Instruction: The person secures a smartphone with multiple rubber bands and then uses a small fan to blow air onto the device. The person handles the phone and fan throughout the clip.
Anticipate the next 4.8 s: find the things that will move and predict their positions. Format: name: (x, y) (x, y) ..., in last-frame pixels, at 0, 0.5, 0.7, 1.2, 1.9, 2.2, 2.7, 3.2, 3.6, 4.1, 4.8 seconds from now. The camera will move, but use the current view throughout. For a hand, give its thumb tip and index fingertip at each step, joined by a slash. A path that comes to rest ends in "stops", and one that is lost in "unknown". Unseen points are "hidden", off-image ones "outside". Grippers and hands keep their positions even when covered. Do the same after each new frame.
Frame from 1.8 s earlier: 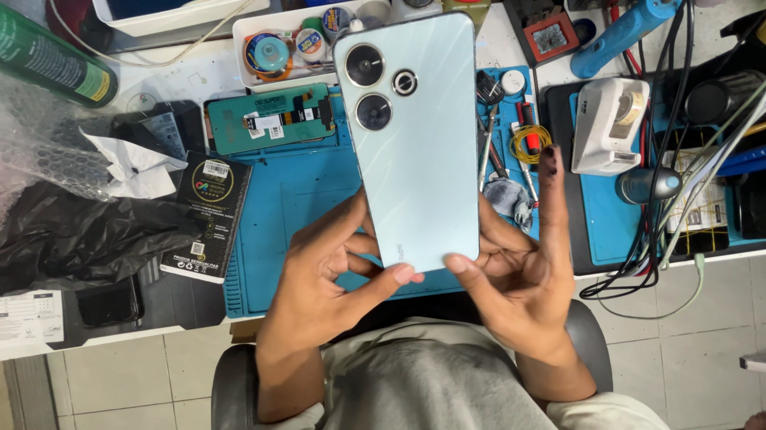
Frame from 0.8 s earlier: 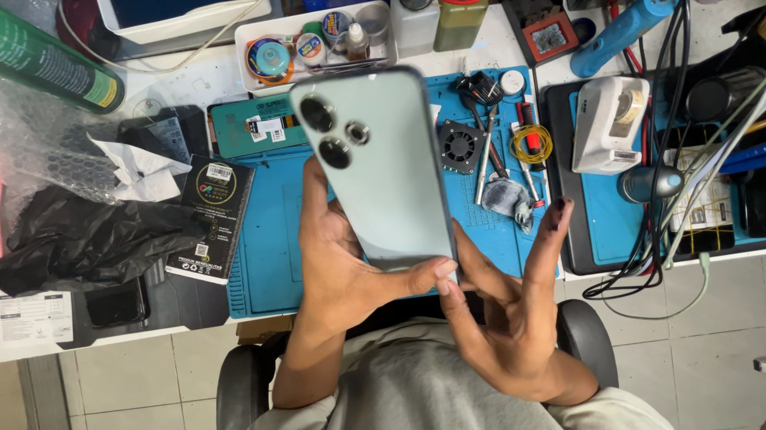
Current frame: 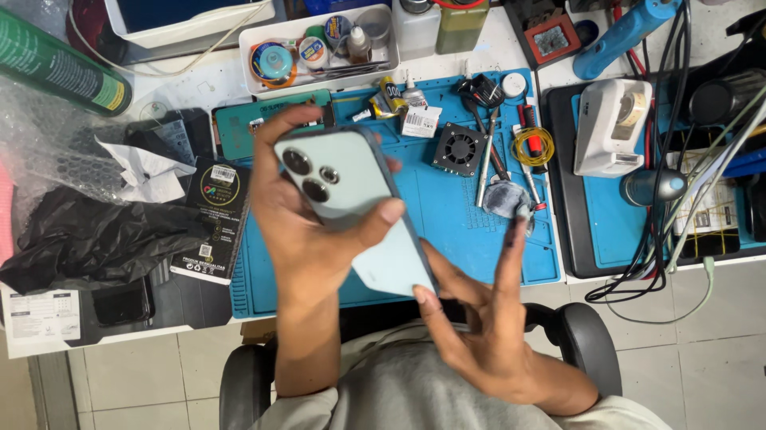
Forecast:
light blue smartphone: (359, 209) (366, 219) (373, 207) (378, 199) (388, 219) (387, 227) (474, 254) (505, 268) (514, 268) (477, 269) (414, 233)
left hand: (402, 209)/(326, 119) (377, 178)/(322, 108) (417, 227)/(341, 131) (410, 204)/(387, 172) (368, 179)/(335, 136) (315, 185)/(303, 160) (458, 260)/(452, 223) (455, 264)/(454, 249) (460, 274)/(449, 240) (440, 258)/(438, 234) (340, 207)/(366, 201)
right hand: (423, 294)/(525, 231) (427, 297)/(536, 226) (446, 272)/(571, 206) (454, 251)/(551, 193) (459, 277)/(545, 209) (473, 267)/(592, 201) (523, 239)/(723, 196) (550, 255)/(688, 204) (511, 268)/(646, 207) (518, 274)/(612, 194) (475, 270)/(568, 209)

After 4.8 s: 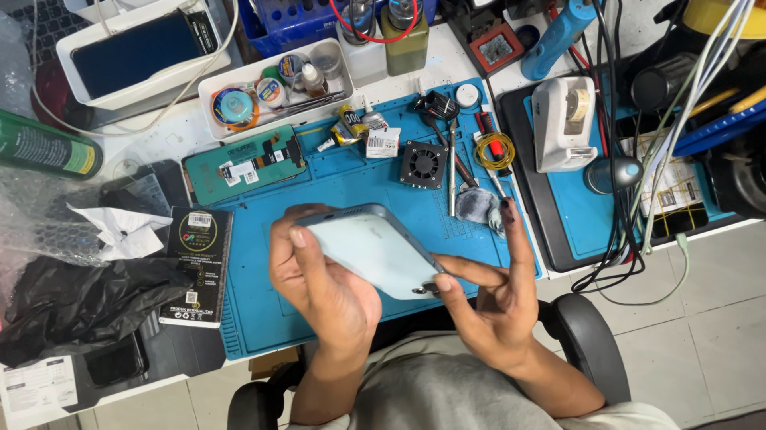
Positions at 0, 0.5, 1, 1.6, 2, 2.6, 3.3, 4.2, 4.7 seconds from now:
light blue smartphone: (373, 251) (381, 232) (360, 242) (342, 299) (315, 255) (366, 243) (352, 239) (344, 260) (318, 237)
yellow rubber band: hidden hidden hidden hidden hidden hidden (509, 135) (358, 228) (341, 232)
left hand: (294, 237)/(323, 226) (430, 254)/(344, 161) (354, 236)/(354, 183) (313, 282)/(365, 258) (277, 246)/(314, 206) (367, 251)/(366, 212) (367, 246)/(348, 214) (345, 258)/(311, 212) (306, 231)/(282, 199)
right hand: (441, 278)/(516, 208) (439, 271)/(549, 220) (439, 279)/(497, 209) (470, 252)/(513, 233) (551, 183)/(534, 179) (487, 171)/(496, 161) (517, 142)/(526, 120) (347, 267)/(391, 115) (371, 313)/(386, 192)

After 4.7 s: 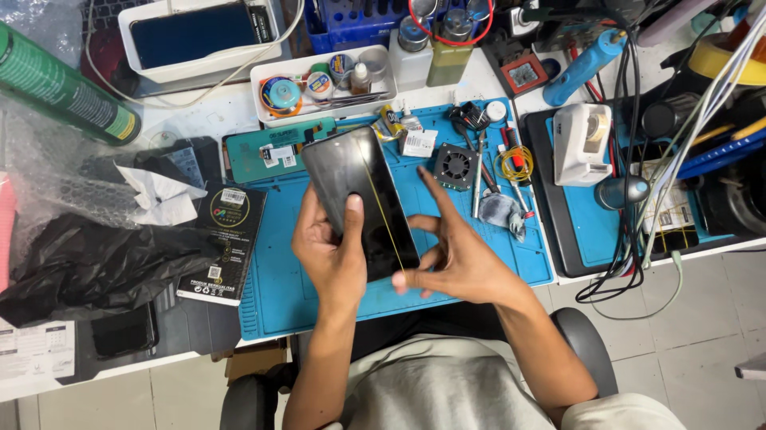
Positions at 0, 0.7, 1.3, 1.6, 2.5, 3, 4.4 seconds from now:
light blue smartphone: (361, 205) (351, 198) (376, 217) (397, 213) (429, 223) (398, 212) (377, 208)
yellow rubber band: (381, 205) (369, 189) (393, 210) (398, 208) (410, 201) (377, 203) (393, 203)
yellow rubber band: hidden hidden hidden (517, 156) (451, 181) (420, 212) (366, 213)
left hand: (355, 197)/(333, 165) (314, 216)/(320, 160) (335, 195)/(391, 161) (379, 199)/(368, 166) (421, 228)/(391, 181) (395, 208)/(347, 167) (333, 187)/(401, 163)
right hand: (403, 283)/(426, 173) (398, 260)/(412, 204) (514, 175)/(520, 165) (527, 163)/(530, 158) (431, 214)/(476, 114) (425, 265)/(443, 204) (531, 175)/(530, 169)

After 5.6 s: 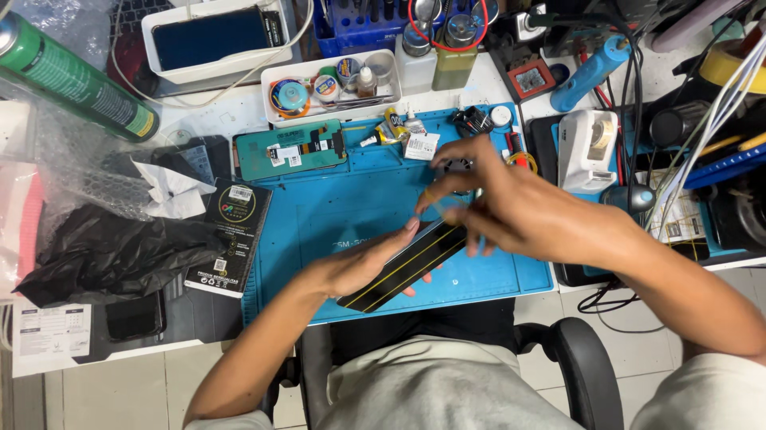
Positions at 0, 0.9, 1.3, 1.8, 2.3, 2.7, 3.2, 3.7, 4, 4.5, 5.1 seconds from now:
light blue smartphone: (405, 265) (404, 260) (415, 246) (427, 230) (386, 267) (371, 269) (372, 277) (373, 271) (361, 255) (366, 236) (395, 229)
yellow rubber band: (414, 275) (416, 258) (436, 246) (415, 263) (397, 279) (382, 289) (383, 291) (384, 287) (371, 267) (381, 237) (414, 231)
yellow rubber band: (393, 270) (385, 257) (404, 262) (386, 262) (369, 263) (360, 265) (360, 272) (362, 265) (347, 245) (348, 234) (377, 232)
yellow rubber band: (440, 213) (434, 220) (451, 216) (419, 220) (419, 242) (411, 252) (415, 260) (415, 248) (390, 220) (373, 184) (397, 186)
left hand: (408, 221)/(430, 262) (355, 212)/(436, 198) (372, 265)/(424, 198) (404, 248)/(416, 216) (388, 219)/(421, 271) (384, 223)/(421, 277) (385, 233)/(415, 282) (384, 223)/(416, 275) (351, 199)/(405, 244) (339, 191)/(401, 196) (350, 196)/(424, 194)
right hand: (463, 215)/(445, 165) (535, 225)/(540, 115) (466, 212)/(582, 88) (420, 230)/(412, 209) (446, 281)/(408, 204) (463, 280)/(429, 199) (446, 288)/(404, 219) (456, 287)/(406, 199) (526, 138)/(528, 111) (523, 183)/(520, 170) (556, 150)/(557, 146)

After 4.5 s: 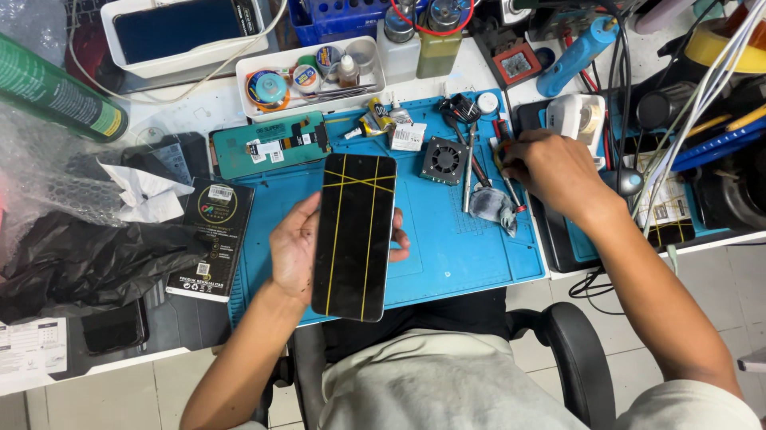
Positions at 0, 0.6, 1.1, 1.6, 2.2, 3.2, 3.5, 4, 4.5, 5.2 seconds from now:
light blue smartphone: (354, 236) (384, 228) (408, 226) (384, 218) (347, 206) (443, 211) (408, 236) (382, 234) (372, 241) (373, 242)
yellow rubber band: (370, 236) (403, 229) (424, 230) (406, 219) (377, 203) hidden hidden (392, 250) (380, 255) (381, 256)
yellow rubber band: (335, 235) (365, 232) (395, 226) (369, 219) (329, 208) hidden hidden (360, 236) (347, 232) (351, 235)
yellow rubber band: (359, 182) (384, 183) (424, 185) (393, 177) (345, 165) hidden hidden (430, 197) (427, 207) (436, 221)
yellow rubber band: hidden (520, 147) (532, 138) (477, 170) (393, 220) (442, 208) (424, 213) (400, 221) stops
left hand: (323, 191)/(388, 193) (335, 196)/(412, 190) (372, 204)/(434, 207) (402, 247)/(401, 252) (284, 196)/(386, 169) (408, 263)/(416, 230) (389, 254)/(390, 234) (376, 186)/(420, 236) (367, 182)/(415, 241) (372, 186)/(411, 244)
right hand: (509, 174)/(506, 160) (541, 139)/(543, 135) (549, 136)/(540, 102) (431, 257)/(368, 160) (475, 210)/(511, 63) (414, 222)/(413, 203) (418, 213)/(403, 215) (419, 160)/(401, 165) (435, 261)/(379, 162) (446, 250)/(372, 191)

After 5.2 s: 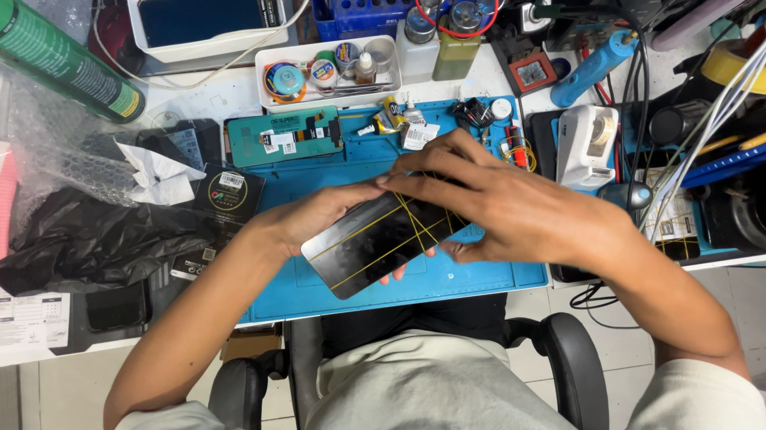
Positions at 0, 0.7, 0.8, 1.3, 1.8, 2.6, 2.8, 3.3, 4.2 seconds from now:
light blue smartphone: (385, 236) (384, 244) (386, 242) (386, 245) (391, 246) (386, 247) (387, 245) (394, 260) (373, 224)
yellow rubber band: (393, 251) (391, 259) (391, 258) (391, 260) (398, 263) (397, 264) (397, 264) (403, 279) (386, 232)
yellow rubber band: (364, 228) (363, 236) (364, 232) (363, 236) (369, 238) (370, 238) (369, 239) (380, 251) (357, 218)
yellow rubber band: (449, 220) (447, 229) (446, 219) (448, 220) (452, 226) (440, 219) (441, 218) (443, 237) (400, 178)
yellow rubber band: (414, 220) (409, 226) (411, 223) (413, 226) (417, 229) (414, 232) (414, 232) (414, 249) (385, 201)
left hand: (388, 181)/(422, 241) (379, 179)/(420, 246) (381, 186)/(423, 243) (384, 193)/(419, 251) (385, 199)/(424, 249) (371, 187)/(409, 252) (373, 187)/(408, 257) (409, 190)/(438, 279) (356, 164)/(414, 203)
right hand: (457, 249)/(389, 185) (450, 260)/(382, 180) (457, 258)/(395, 169) (449, 261)/(401, 176) (454, 262)/(405, 182) (472, 259)/(429, 172) (476, 258)/(428, 169) (484, 274)/(429, 190) (539, 142)/(548, 94)

